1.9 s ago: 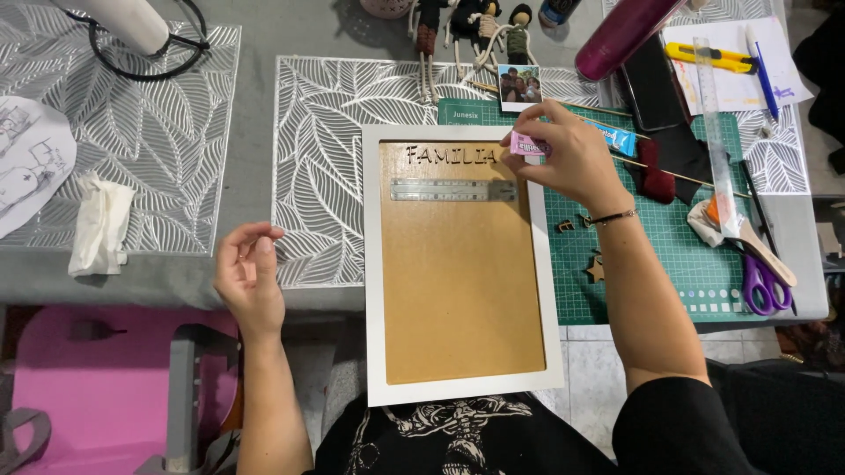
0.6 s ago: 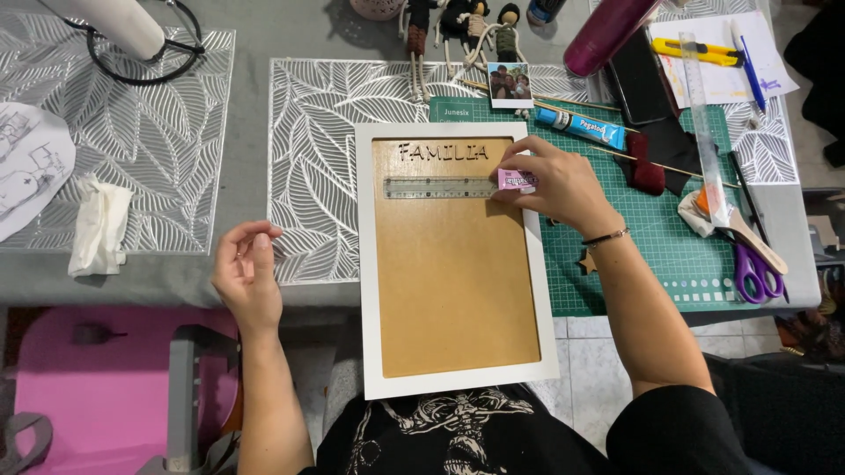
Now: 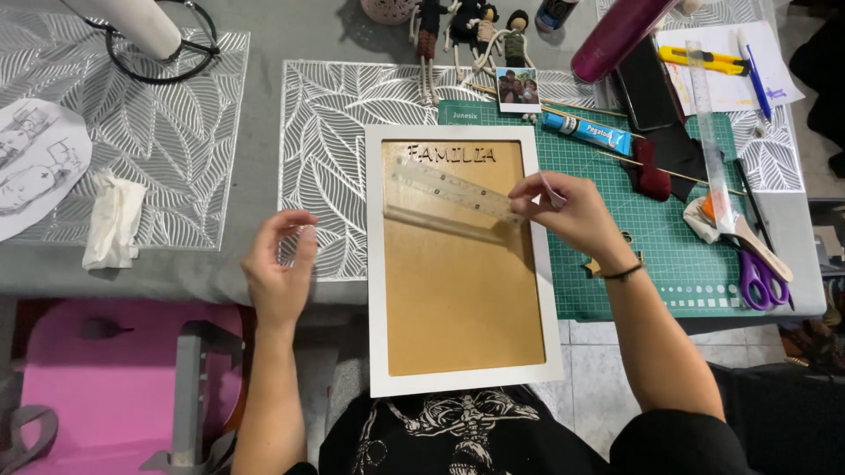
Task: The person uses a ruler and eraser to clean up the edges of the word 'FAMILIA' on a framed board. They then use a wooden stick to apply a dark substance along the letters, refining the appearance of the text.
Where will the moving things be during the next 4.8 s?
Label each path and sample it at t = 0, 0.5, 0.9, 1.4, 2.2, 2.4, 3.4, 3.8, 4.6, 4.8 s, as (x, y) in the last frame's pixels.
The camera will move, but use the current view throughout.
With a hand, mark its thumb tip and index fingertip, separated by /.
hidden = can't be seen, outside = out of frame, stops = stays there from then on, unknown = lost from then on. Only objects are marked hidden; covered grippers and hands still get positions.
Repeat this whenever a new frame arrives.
short clear ruler: (457, 193) (409, 225) (403, 218) (467, 224) (466, 275) (466, 275) (466, 275) (466, 275) (649, 115) (709, 129)
long clear ruler: (710, 136) (710, 136) (710, 136) (710, 136) (716, 116) (761, 117) (412, 268) (379, 267) (335, 282) (341, 278)
small pink glue tube: (553, 194) (480, 262) (459, 253) (564, 234) (734, 151) (793, 174) (457, 327) (483, 274) (713, 132) (757, 129)
left hand: (312, 228)/(305, 214) (381, 173)/(383, 163) (388, 163)/(382, 172) (392, 216)/(379, 208) (411, 286)/(410, 282) (412, 277)/(408, 270) (404, 215)/(383, 206) (372, 202)/(352, 186) (316, 226)/(298, 224) (322, 224)/(305, 222)
right hand: (511, 206)/(513, 192) (446, 279)/(439, 265) (425, 278)/(418, 257) (537, 253)/(526, 231) (699, 170)/(730, 178) (751, 177)/(771, 162) (431, 349)/(421, 309) (461, 293)/(461, 255) (677, 138)/(686, 130) (726, 142)/(734, 139)

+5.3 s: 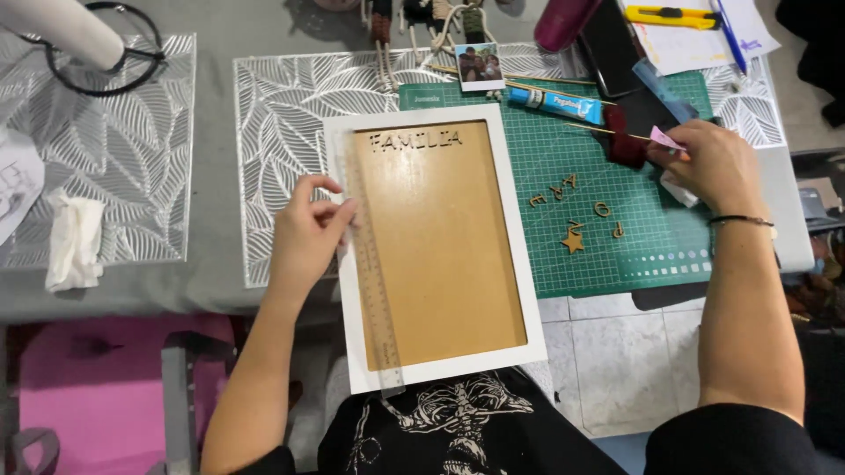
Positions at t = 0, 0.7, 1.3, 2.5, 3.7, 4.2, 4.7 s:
small pink glue tube: (667, 140) (667, 137) (670, 133) (634, 121) (491, 146) stops
wooden skewer stick: (640, 137) (627, 133) (623, 128) (573, 100) (475, 145) stops
left hand: (354, 204)/(337, 198) (399, 258)/(374, 184) (387, 251)/(363, 171) stops
right hand: (655, 151)/(664, 149) (655, 147)/(662, 141) (657, 144)/(665, 138) (601, 112)/(603, 110) (481, 155)/(474, 138) stops

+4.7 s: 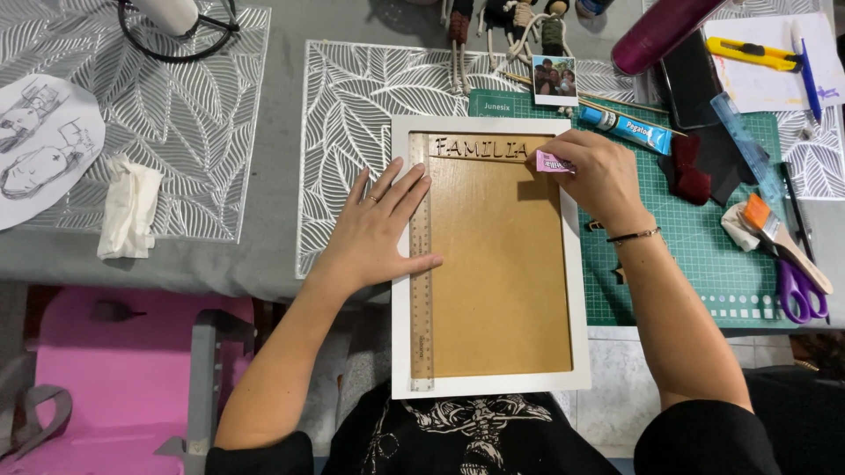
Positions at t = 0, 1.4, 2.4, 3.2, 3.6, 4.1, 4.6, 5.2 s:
small pink glue tube: (554, 162) (554, 163) (556, 164) (558, 166) (561, 168) (579, 186) (569, 182) (568, 179)

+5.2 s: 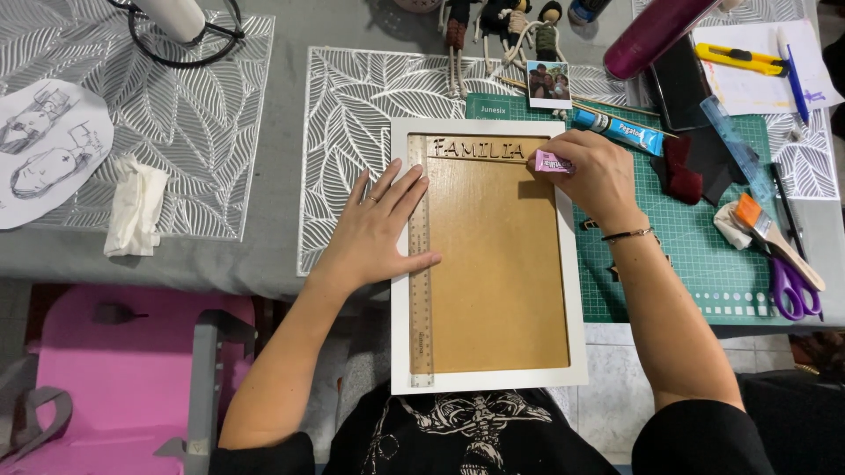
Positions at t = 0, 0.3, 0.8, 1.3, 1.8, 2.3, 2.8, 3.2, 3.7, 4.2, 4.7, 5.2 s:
small pink glue tube: (553, 162) (554, 164) (556, 163) (620, 154) (631, 165) (643, 178) stops
wooden skewer stick: (561, 164) (560, 164) (562, 164) (561, 162) (558, 162) (554, 164) (599, 158) (612, 100) (587, 107) (578, 92) (564, 110) (558, 118)
right hand: (541, 171)/(539, 152) (538, 170)/(539, 151) (539, 171)/(542, 149) (598, 159)/(619, 136) (611, 153)/(611, 148) (524, 162)/(530, 154) (582, 126)/(594, 109) (572, 114)/(544, 119) (538, 120)/(524, 117) (482, 132)/(499, 118) (471, 133)/(485, 132) (466, 139)/(477, 138)

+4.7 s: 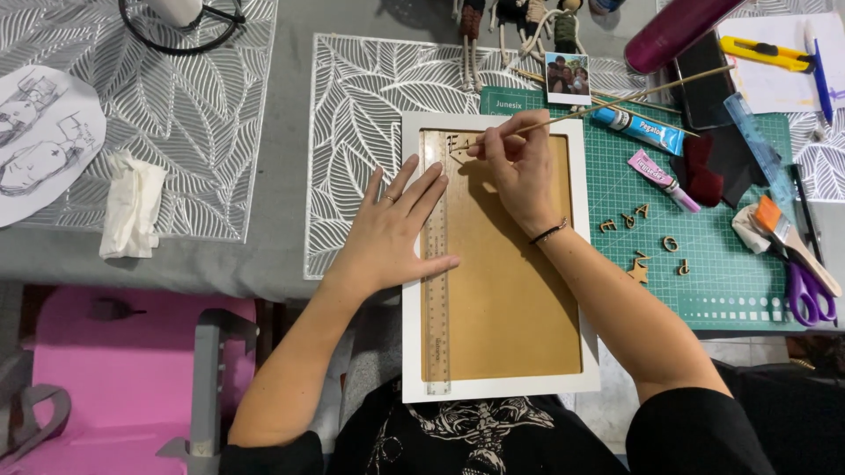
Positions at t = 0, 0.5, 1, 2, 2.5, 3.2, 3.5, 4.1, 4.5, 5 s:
long clear ruler: (436, 263) (436, 263) (436, 263) (436, 263) (436, 263) (441, 280) (445, 303) (480, 325) (542, 307) (569, 282)
wooden skewer stick: (591, 110) (584, 118) (582, 116) (585, 119) (581, 117) (653, 131) (690, 243) (719, 336) (653, 390) (639, 398)
left hand: (461, 266)/(445, 181) (460, 264)/(445, 180) (461, 263)/(445, 180) (461, 264)/(445, 181) (461, 265)/(445, 181) (469, 285)/(445, 198) (478, 321)/(448, 234) (489, 368)/(490, 256) (547, 349)/(556, 245) (576, 316)/(572, 211)
right hand: (490, 131)/(505, 130) (483, 137)/(495, 136) (481, 137)/(495, 138) (486, 136)/(498, 136) (483, 137)/(495, 138) (555, 119)/(562, 111) (589, 202)/(596, 188) (626, 267)/(628, 258) (631, 313)/(602, 289) (581, 378)/(601, 351)

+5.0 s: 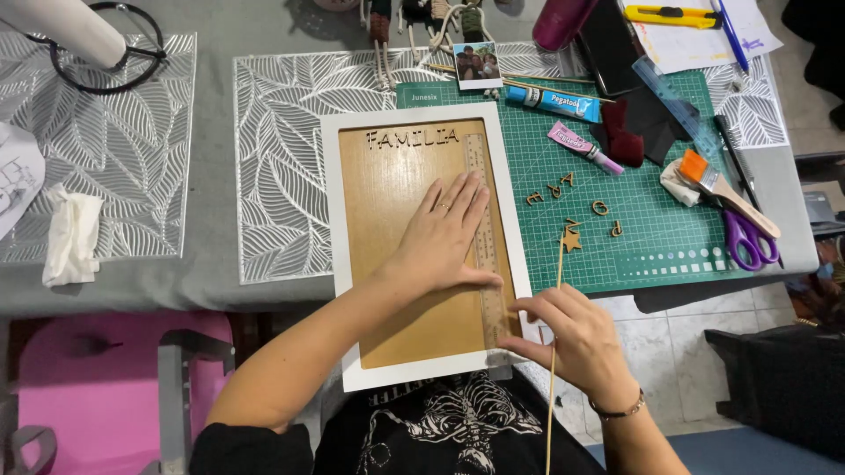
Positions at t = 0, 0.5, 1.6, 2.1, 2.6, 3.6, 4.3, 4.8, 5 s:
long clear ruler: (487, 253) (490, 250) (487, 255) (486, 255) (484, 251) (485, 247) (481, 238) stops
wooden skewer stick: (553, 354) (606, 379) (520, 380) (516, 370) (514, 360) (528, 374) (526, 359) (525, 353) (528, 347)
left hand: (505, 287)/(486, 187) (482, 249)/(473, 202) (487, 248)/(493, 213) (481, 220)/(490, 217) (484, 219)/(492, 214) (481, 205)/(496, 213) (483, 233)/(490, 198) stops
right hand: (498, 342)/(516, 313) (580, 326)/(576, 297) (487, 359)/(513, 340) (505, 344)/(522, 369) (495, 341)/(520, 359) (508, 345)/(501, 316) (483, 360)/(495, 305) (484, 355)/(496, 298) (481, 358)/(496, 297)

